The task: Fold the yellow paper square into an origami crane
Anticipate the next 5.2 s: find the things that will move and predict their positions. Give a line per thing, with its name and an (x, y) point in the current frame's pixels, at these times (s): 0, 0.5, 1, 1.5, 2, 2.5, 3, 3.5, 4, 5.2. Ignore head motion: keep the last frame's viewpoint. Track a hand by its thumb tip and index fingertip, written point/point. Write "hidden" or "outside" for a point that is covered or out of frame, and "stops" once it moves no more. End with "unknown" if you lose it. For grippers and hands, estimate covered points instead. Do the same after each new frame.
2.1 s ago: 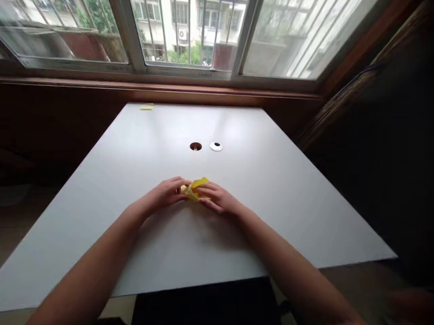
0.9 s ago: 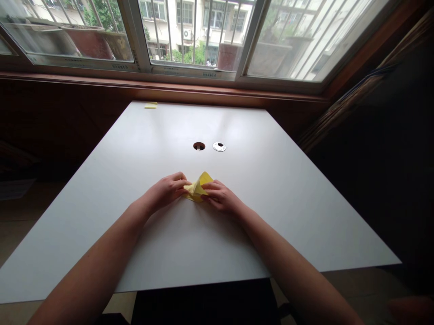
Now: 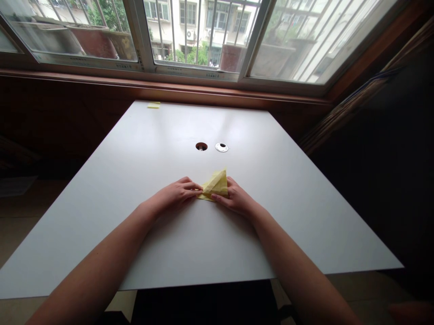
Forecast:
yellow origami paper: (216, 186) (214, 186) (210, 188) (207, 188) (205, 188) (203, 190) (204, 188) (202, 185) (208, 192) (225, 198)
left hand: (196, 196)/(205, 196) (196, 197)/(205, 196) (197, 194)/(201, 194) (198, 196)/(201, 177) (195, 192)/(200, 183) (195, 197)/(198, 180) (197, 194)/(196, 184) (189, 183)/(194, 178) (196, 194)/(200, 180) (204, 202)/(214, 202)
right hand: (213, 197)/(210, 195) (215, 194)/(211, 193) (212, 200)/(208, 192) (209, 202)/(200, 185) (211, 203)/(204, 192) (212, 198)/(211, 199) (209, 196)/(213, 200) (210, 202)/(205, 200) (217, 193)/(214, 189) (234, 200)/(227, 195)

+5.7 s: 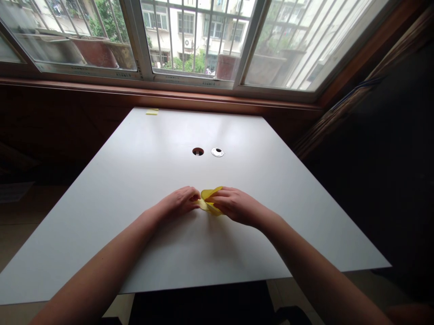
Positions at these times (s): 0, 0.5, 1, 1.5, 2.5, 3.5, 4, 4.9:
yellow origami paper: (210, 200) (207, 204) (206, 201) (209, 201) (203, 201) (196, 199) (196, 195) (201, 205)
left hand: (200, 207)/(202, 198) (203, 211)/(210, 191) (202, 210)/(208, 188) (200, 209)/(204, 196) (200, 202)/(201, 199) (187, 203)/(189, 208) (183, 201)/(188, 189) (191, 217)/(200, 198)
right hand: (218, 205)/(206, 204) (217, 205)/(212, 210) (213, 207)/(201, 201) (219, 212)/(215, 191) (215, 210)/(213, 198) (208, 216)/(207, 214) (208, 211)/(208, 212) (211, 220)/(208, 209)

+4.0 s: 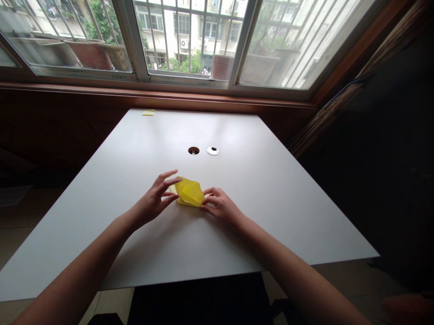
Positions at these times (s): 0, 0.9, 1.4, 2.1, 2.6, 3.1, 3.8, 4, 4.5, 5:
yellow origami paper: (189, 192) (195, 202) (192, 199) (194, 197) (194, 197) (198, 198) (198, 199) (198, 199) (198, 197) (198, 201)
left hand: (176, 197)/(182, 186) (186, 214)/(194, 195) (179, 205)/(184, 195) (184, 208)/(191, 199) (186, 211)/(193, 195) (185, 213)/(191, 210) stops
right hand: (202, 208)/(202, 208) (205, 216)/(202, 205) (208, 211)/(203, 209) (204, 204)/(203, 201) (206, 205)/(205, 206) (214, 208)/(211, 204) (215, 206)/(211, 202) (214, 206)/(209, 198) (214, 200)/(208, 187) (211, 188)/(205, 185)

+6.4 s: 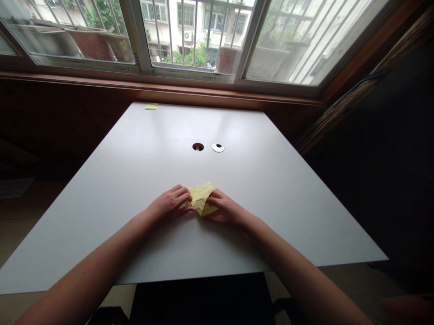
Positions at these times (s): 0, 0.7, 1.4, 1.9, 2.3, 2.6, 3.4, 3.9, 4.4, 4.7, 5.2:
left hand: (193, 209)/(191, 203) (190, 203)/(199, 190) (191, 201)/(193, 196) (185, 188)/(199, 193) (191, 190)/(188, 195) (190, 190)/(188, 192) (199, 196)/(193, 197) (195, 185)/(195, 185) (199, 191)/(199, 189) (200, 190)/(200, 188) (192, 184)/(192, 183)
right hand: (204, 218)/(200, 204) (202, 212)/(196, 204) (203, 206)/(201, 206) (203, 212)/(199, 206) stops

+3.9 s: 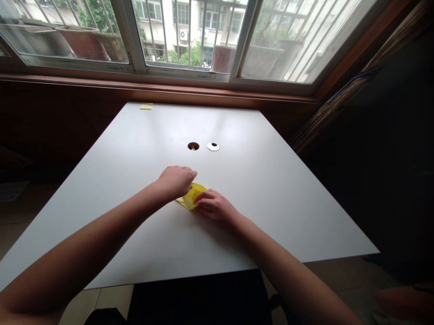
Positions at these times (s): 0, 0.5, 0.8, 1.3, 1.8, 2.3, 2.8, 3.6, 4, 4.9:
left hand: (188, 184)/(188, 183) (193, 190)/(192, 188) (193, 189)/(193, 187) (185, 183)/(185, 182) (184, 189)/(191, 189) (180, 192)/(192, 186) (172, 192)/(181, 195) (178, 190)/(175, 192) (177, 190)/(183, 185) (177, 193)/(188, 189)
right hand: (197, 209)/(196, 210) (196, 209)/(195, 209) (196, 208)/(195, 208) (197, 209)/(196, 209) (199, 205)/(197, 201) (201, 202)/(197, 188) (201, 201)/(197, 188) (202, 200)/(203, 202) (202, 200)/(199, 195) (201, 204)/(194, 192)

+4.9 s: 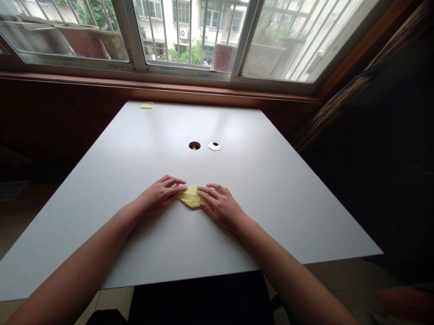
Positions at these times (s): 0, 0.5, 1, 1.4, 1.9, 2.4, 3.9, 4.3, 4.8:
yellow origami paper: (192, 197) (193, 195) (198, 194) (196, 194) (195, 196) (196, 194) (195, 188) (194, 186) (195, 184)
left hand: (178, 193)/(189, 189) (184, 207)/(193, 187) (183, 202)/(195, 190) (183, 201)/(195, 199) (183, 203)/(192, 198) (184, 197)/(188, 195) (180, 182)/(176, 188) (178, 180)/(175, 185) (175, 178)/(174, 181)
right hand: (202, 205)/(196, 192) (208, 200)/(200, 190) (214, 194)/(208, 186) (208, 202)/(203, 196) (205, 205)/(200, 197) (210, 196)/(206, 196) (214, 187)/(214, 192) (218, 186)/(217, 190) (219, 185)/(219, 190)

